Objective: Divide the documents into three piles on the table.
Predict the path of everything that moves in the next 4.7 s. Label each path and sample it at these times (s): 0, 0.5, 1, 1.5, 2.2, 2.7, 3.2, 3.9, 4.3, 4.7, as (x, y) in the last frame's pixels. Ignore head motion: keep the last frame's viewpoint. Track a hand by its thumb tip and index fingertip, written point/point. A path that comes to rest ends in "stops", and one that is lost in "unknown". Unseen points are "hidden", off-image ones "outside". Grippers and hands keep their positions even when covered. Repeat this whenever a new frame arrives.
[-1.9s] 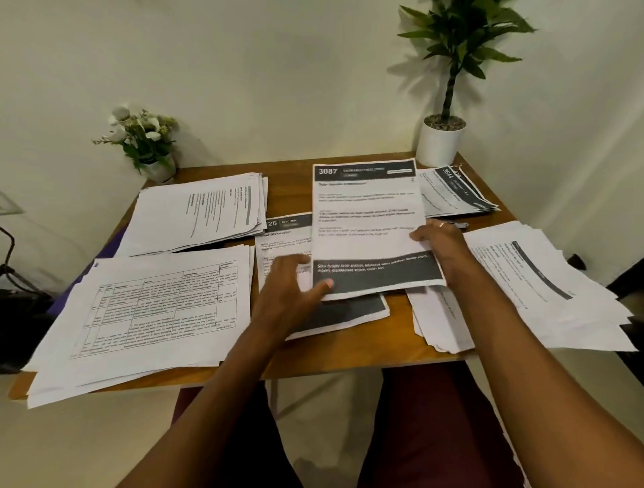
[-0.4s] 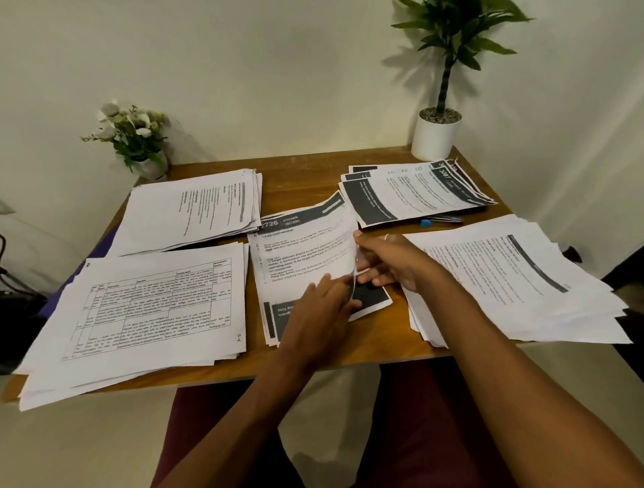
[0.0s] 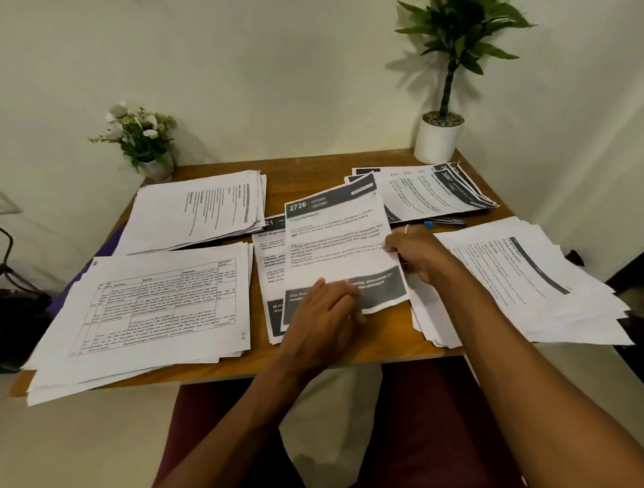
dark-banded sheet numbered 2726: (338, 250) (415, 191) (415, 193) (415, 193) (415, 193) hidden hidden hidden hidden hidden
dark-banded sheet numbered 2721: (270, 270) (270, 270) (270, 270) (316, 263) (327, 260) (405, 202) (454, 181) stops
dark-banded sheet numbered 2886: hidden hidden hidden hidden (271, 276) (271, 276) (316, 263) (327, 267) (358, 265) (403, 201)
left hand: (360, 316)/(356, 311) (371, 320)/(342, 269) (380, 317)/(348, 288) (368, 298)/(353, 291) (374, 315)/(368, 314) (377, 329)/(346, 284) (348, 303)/(342, 293) (366, 307)/(359, 292) (312, 277)/(315, 275) (358, 300)/(353, 295)
right hand: (387, 247)/(382, 246) (435, 223)/(437, 214) (417, 213)/(416, 218) (362, 242)/(366, 239) (360, 218)/(361, 230) (431, 216)/(433, 212) (413, 216)/(418, 209) (356, 238)/(359, 248) (387, 235)/(383, 230) (418, 211)/(422, 205)

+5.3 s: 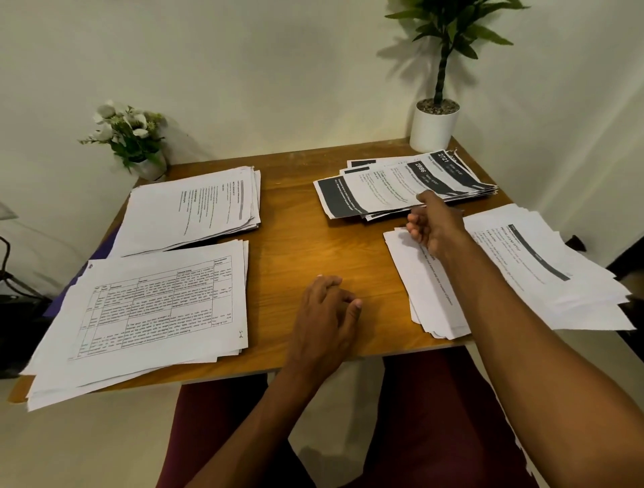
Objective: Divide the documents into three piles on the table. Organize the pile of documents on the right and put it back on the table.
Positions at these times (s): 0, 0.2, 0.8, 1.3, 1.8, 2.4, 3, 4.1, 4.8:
stack of white documents with thin header bars: (508, 270) (508, 270) (489, 269) (488, 269) (483, 251) (401, 275) (324, 268) (332, 287) (330, 290)
left hand: (357, 301)/(353, 299) (360, 304)/(355, 302) (498, 354)/(487, 298) (488, 345)/(477, 297) (496, 317)/(474, 283) (353, 241)/(353, 230) (278, 243)/(278, 241) (291, 264)/(284, 257) (290, 264)/(284, 257)
right hand: (415, 198)/(409, 211) (427, 204)/(424, 211) (541, 267)/(575, 253) (553, 266)/(590, 245) (518, 261)/(539, 253) (443, 248)/(438, 221) (349, 256)/(346, 236) (355, 239)/(371, 221) (355, 243)/(363, 236)

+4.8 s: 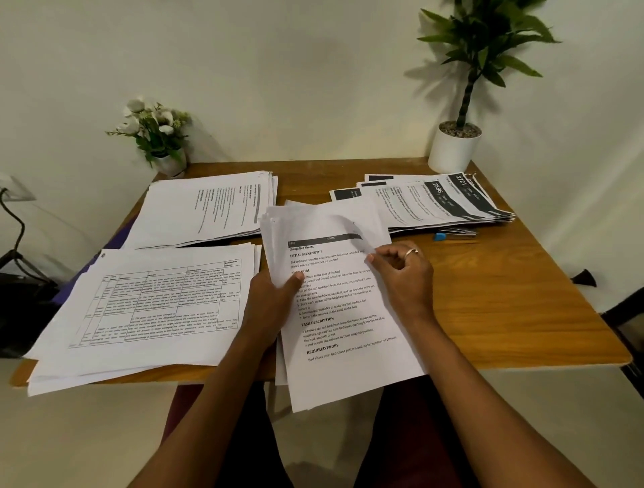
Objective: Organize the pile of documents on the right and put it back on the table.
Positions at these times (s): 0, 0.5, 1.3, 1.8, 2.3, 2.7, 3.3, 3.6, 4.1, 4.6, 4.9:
stack of white documents with thin header bars: (340, 302) (302, 308) (293, 310) (297, 308) (296, 306) (297, 307) (280, 308) (296, 306) stops
white sheet with thin header bar: (344, 304) (382, 296) (434, 302) (444, 298) (444, 298) (444, 298) (444, 298) hidden hidden hidden hidden
white sheet with thin header bar: hidden hidden (294, 312) (295, 311) (297, 309) (298, 310) (381, 292) (436, 305) (454, 305) stops
white sheet with thin header bar: hidden hidden hidden hidden hidden hidden (281, 310) (294, 309) stops
left hand: (303, 272)/(297, 265) (300, 268)/(296, 259) (260, 278)/(255, 263) (264, 280)/(257, 261) (263, 279)/(256, 261) (261, 280)/(255, 262) (247, 268)/(244, 258) (248, 267)/(246, 258) (256, 271)/(249, 259) stops
right hand: (370, 257)/(378, 251) (424, 247)/(423, 238) (445, 245)/(451, 225) (329, 270)/(352, 239) (333, 269)/(347, 245) (335, 271)/(352, 241) (421, 239)/(417, 238) (462, 254)/(465, 256) (351, 260)/(358, 246) (337, 265)/(347, 254) (340, 263)/(348, 262)

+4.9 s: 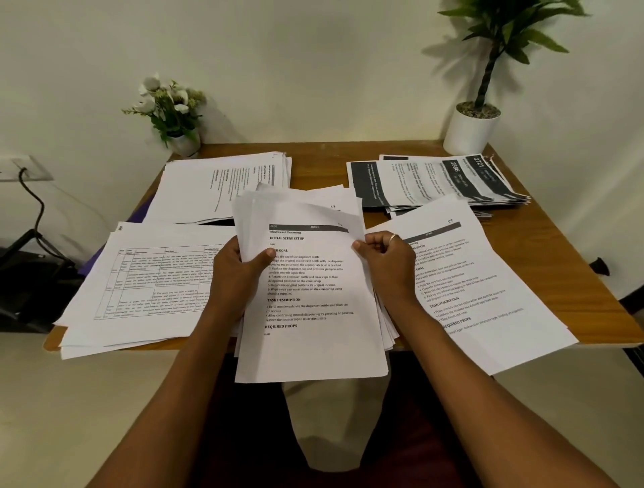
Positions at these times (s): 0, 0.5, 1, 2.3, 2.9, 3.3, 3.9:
stack of white documents with thin header bars: (310, 284) (295, 284) (310, 285) (277, 293) (309, 283) stops
white sheet with thin header bar: (312, 286) (406, 259) (448, 291) (487, 294) hidden hidden hidden
white sheet with thin header bar: hidden (297, 285) (311, 285) (358, 255) (442, 283) (471, 281) (471, 281)
white sheet with thin header bar: hidden hidden hidden (279, 295) (325, 287) (319, 287) (309, 284)
left hand: (273, 250)/(265, 238) (254, 242)/(260, 237) (258, 243)/(261, 237) (259, 245)/(260, 238) (260, 243)/(261, 238) (259, 244)/(260, 238) (263, 247)/(258, 237)
right hand: (356, 242)/(363, 241) (449, 201)/(440, 198) (465, 241)/(473, 223) (398, 210)/(398, 200) (456, 242)/(473, 209) (349, 236)/(357, 219) (349, 234)/(361, 215)

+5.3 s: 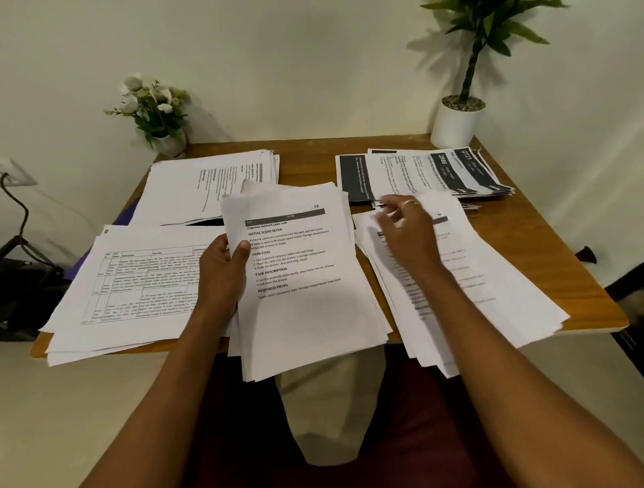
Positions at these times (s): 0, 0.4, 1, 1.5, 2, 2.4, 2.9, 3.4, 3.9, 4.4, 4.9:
stack of white documents with thin header bars: (299, 280) (302, 278) (301, 279) (269, 289) (300, 280) (299, 281) (299, 278) (300, 278) (289, 285) (296, 282) (295, 282)
white sheet with thin header bar: (299, 280) (300, 279) (300, 279) (345, 232) (443, 277) (461, 277) (461, 277) (461, 277) hidden hidden hidden
white sheet with thin header bar: hidden hidden hidden hidden (300, 280) (299, 281) (298, 278) (302, 275) (386, 230) (430, 276) (452, 273)
right hand: (380, 211)/(384, 199) (334, 236)/(347, 210) (335, 229)/(345, 223) (402, 189)/(405, 182) (463, 225)/(468, 231) (398, 215)/(401, 204) (327, 235)/(343, 224) (341, 222)/(346, 222) (435, 192)/(434, 185) (461, 234)/(465, 222) (339, 239)/(343, 224)

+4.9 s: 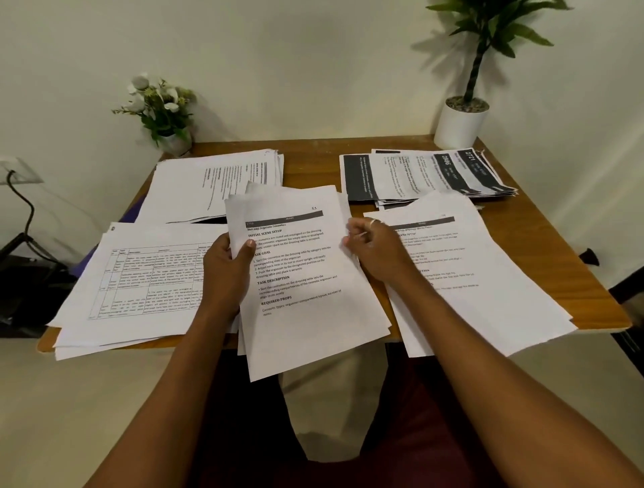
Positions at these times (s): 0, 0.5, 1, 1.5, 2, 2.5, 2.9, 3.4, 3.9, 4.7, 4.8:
stack of white documents with thin header bars: (300, 280) (301, 280) (282, 283) (313, 277) (313, 277) (259, 281) (303, 267) (304, 261) (336, 279) (311, 286) (311, 286)
white sheet with thin header bar: (300, 280) (297, 278) (374, 237) (437, 273) (470, 274) (470, 274) hidden hidden hidden hidden hidden
white sheet with thin header bar: hidden hidden (282, 283) (315, 277) (312, 277) (337, 238) (443, 273) (470, 275) (470, 275) (444, 275) (444, 275)
left hand: (251, 241)/(249, 235) (248, 238)/(250, 237) (255, 245)/(247, 231) (260, 248)/(249, 232) (260, 248)/(248, 232) (257, 243)/(244, 228) (253, 241)/(255, 234) (257, 229)/(260, 223) (285, 245)/(291, 234) (273, 264)/(274, 254) (272, 264)/(273, 253)
right hand: (344, 238)/(348, 223) (323, 239)/(333, 234) (404, 210)/(402, 206) (450, 247)/(472, 220) (340, 239)/(352, 216) (381, 210)/(380, 203) (466, 232)/(475, 230) (416, 221)/(429, 205) (366, 247)/(366, 223) (433, 256)/(479, 226) (436, 258)/(485, 227)

